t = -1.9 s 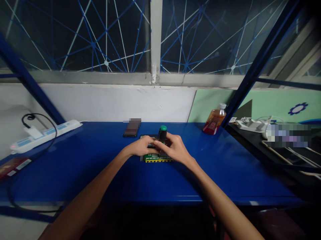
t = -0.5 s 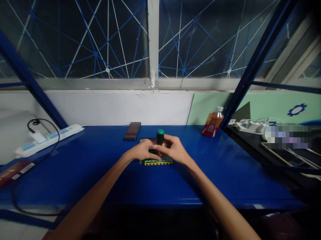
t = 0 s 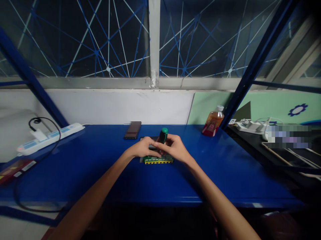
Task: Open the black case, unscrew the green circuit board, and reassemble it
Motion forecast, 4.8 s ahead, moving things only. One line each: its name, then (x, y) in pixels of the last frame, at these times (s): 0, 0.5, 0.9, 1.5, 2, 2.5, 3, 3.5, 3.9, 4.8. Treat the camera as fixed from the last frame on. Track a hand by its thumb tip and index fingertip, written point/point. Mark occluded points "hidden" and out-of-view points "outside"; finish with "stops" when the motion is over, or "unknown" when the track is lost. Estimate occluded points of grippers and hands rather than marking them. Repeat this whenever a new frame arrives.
green and black screwdriver: (163, 137) (164, 137) (164, 138) (164, 137) (163, 137) (164, 134) (181, 124) (203, 121) (185, 124) (151, 130)
left hand: (160, 157)/(161, 154) (161, 157)/(161, 154) (160, 157)/(161, 153) (161, 157)/(162, 153) (160, 156)/(161, 154) (161, 156)/(162, 153) (165, 151)/(166, 150) (182, 149)/(185, 150) (160, 141)/(162, 142) (150, 147)/(152, 147)
right hand: (155, 145)/(157, 145) (156, 144)/(158, 144) (156, 144)/(157, 145) (156, 144)/(157, 145) (156, 144)/(157, 145) (158, 140)/(160, 143) (176, 126)/(177, 131) (198, 119)/(198, 128) (180, 125)/(182, 128) (145, 134)/(153, 136)

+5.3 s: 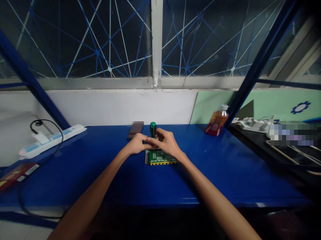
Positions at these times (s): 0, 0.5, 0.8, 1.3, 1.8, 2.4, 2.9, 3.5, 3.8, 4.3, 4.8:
right hand: (149, 139)/(158, 140) (149, 141)/(157, 142) (149, 141)/(155, 143) (149, 143)/(148, 140) (150, 140)/(154, 140) stops

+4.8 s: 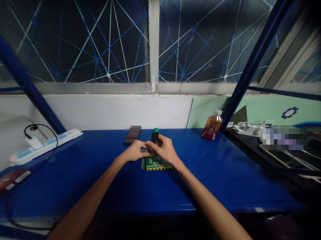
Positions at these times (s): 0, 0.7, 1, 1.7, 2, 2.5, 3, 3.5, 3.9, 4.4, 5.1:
green and black screwdriver: (155, 137) (159, 133) (171, 126) (190, 135) (187, 140) (185, 144) (186, 144) (185, 142) (184, 140) hidden hidden
green circuit board with yellow ports: (159, 163) (159, 163) (159, 163) (159, 163) (159, 163) (160, 161) (162, 161) (160, 152) (159, 147) (160, 142) (162, 140)
left hand: (151, 155)/(152, 155) (151, 155)/(154, 154) (153, 150)/(156, 149) (184, 155)/(188, 157) (173, 154)/(175, 156) (160, 167)/(159, 157) (160, 170)/(160, 157) (157, 159)/(158, 147) (156, 154)/(157, 143) (153, 151)/(153, 137) (152, 146)/(151, 133)
right hand: (149, 142)/(152, 144) (153, 137)/(155, 142) (164, 129)/(166, 134) (185, 135)/(189, 139) (182, 141)/(189, 145) (180, 143)/(189, 147) (183, 139)/(190, 145) (179, 137)/(182, 140) (165, 156)/(168, 139) (168, 149)/(171, 135) (169, 147)/(172, 132)

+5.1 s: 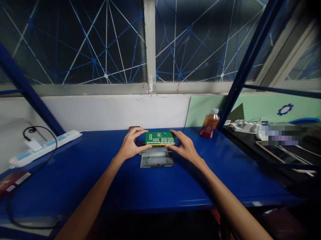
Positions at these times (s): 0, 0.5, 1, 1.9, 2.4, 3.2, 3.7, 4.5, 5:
green circuit board with yellow ports: (160, 139) (161, 139) (159, 144) (162, 143) (163, 144) (159, 142) (160, 141) (161, 156) (159, 160)
left hand: (150, 145)/(149, 132) (150, 139)/(150, 142) (151, 137)/(151, 142) (152, 139)/(153, 142) (152, 139)/(154, 141) (150, 138)/(151, 134) (150, 141)/(152, 133) (152, 164)/(157, 148) (151, 170)/(155, 155)
right hand: (167, 145)/(170, 131) (171, 139)/(168, 139) (172, 137)/(172, 143) (174, 135)/(181, 146) (174, 135)/(182, 147) (174, 135)/(174, 147) (171, 139)/(170, 143) (171, 161)/(171, 147) (169, 168)/(170, 152)

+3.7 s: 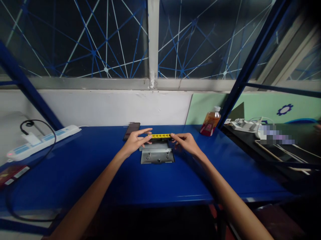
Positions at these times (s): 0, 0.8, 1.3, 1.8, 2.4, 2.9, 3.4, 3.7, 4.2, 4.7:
green and black screwdriver: hidden hidden (184, 140) (184, 140) (184, 140) (184, 138) (184, 135) (187, 129) (183, 128) (179, 128)
green circuit board with yellow ports: (160, 137) (162, 152) (159, 156) (161, 157) stops
left hand: (151, 137)/(153, 130) (153, 161)/(157, 144) (151, 166)/(155, 152) (153, 167)/(157, 152) (156, 166)/(159, 152) (156, 166)/(158, 152) (156, 166)/(158, 152) (156, 165)/(159, 152) (160, 161)/(162, 150) (168, 159)/(170, 153)
right hand: (172, 135)/(171, 140) (172, 158)/(172, 144) (170, 164)/(170, 149) (170, 165)/(169, 146) (179, 129)/(181, 128) (178, 138)/(183, 135) (179, 135)/(184, 136) (182, 126)/(185, 131) (180, 126)/(183, 131) (179, 124)/(180, 130)

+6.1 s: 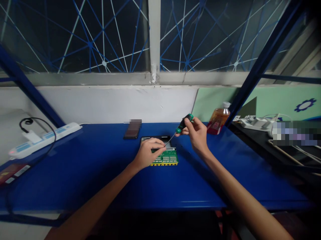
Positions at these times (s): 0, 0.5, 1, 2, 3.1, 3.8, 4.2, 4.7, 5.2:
green and black screwdriver: (183, 125) (182, 125) (172, 134) (166, 138) (165, 136) (165, 139) stops
left hand: (165, 148)/(167, 149) (166, 148)/(167, 151) (165, 156)/(168, 154) (166, 157)/(165, 156) (165, 155)/(165, 155) (165, 155)/(165, 155) (164, 155)/(166, 155) (164, 155)/(165, 156) (165, 154)/(164, 157)
right hand: (186, 120)/(185, 122) (183, 122)/(184, 123) (171, 135)/(172, 132) (164, 146)/(165, 134) (165, 147)/(163, 133) (163, 148)/(163, 141) (163, 148)/(163, 135) (166, 148)/(163, 137) (164, 150)/(163, 137)

